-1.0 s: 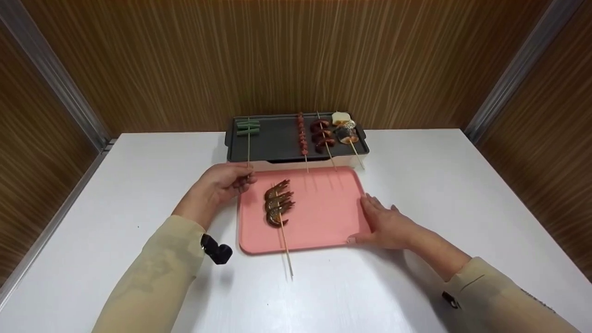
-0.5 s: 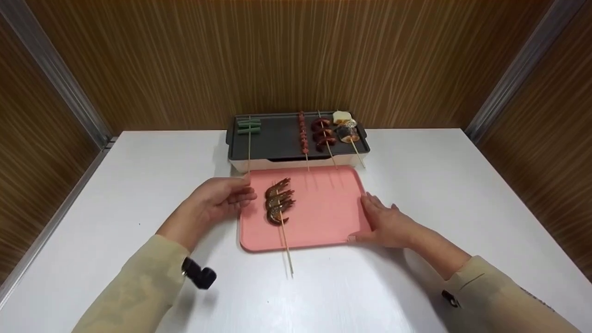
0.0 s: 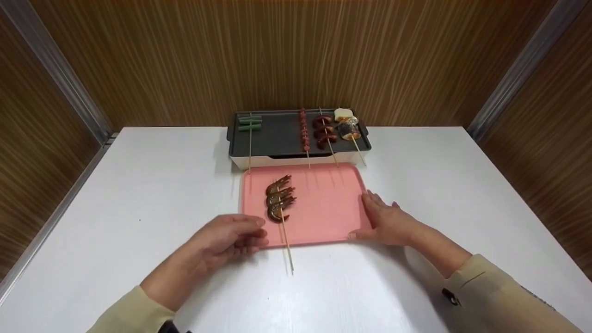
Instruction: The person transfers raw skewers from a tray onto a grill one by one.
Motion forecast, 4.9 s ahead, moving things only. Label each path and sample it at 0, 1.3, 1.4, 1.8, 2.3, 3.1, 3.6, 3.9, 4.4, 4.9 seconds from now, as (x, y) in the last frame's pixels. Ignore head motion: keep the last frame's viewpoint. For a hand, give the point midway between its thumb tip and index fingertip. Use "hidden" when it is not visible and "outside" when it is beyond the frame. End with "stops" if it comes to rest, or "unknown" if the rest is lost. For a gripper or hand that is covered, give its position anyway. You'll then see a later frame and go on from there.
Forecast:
shrimp skewer: (280, 204) (280, 204) (281, 205) (279, 203) (278, 202) (279, 193) (276, 164) (276, 146) (280, 129) (282, 127)
left hand: (269, 221) (295, 253) (296, 253) (295, 250) (289, 244) (285, 240) (284, 213) (287, 191) (293, 165) (294, 155)

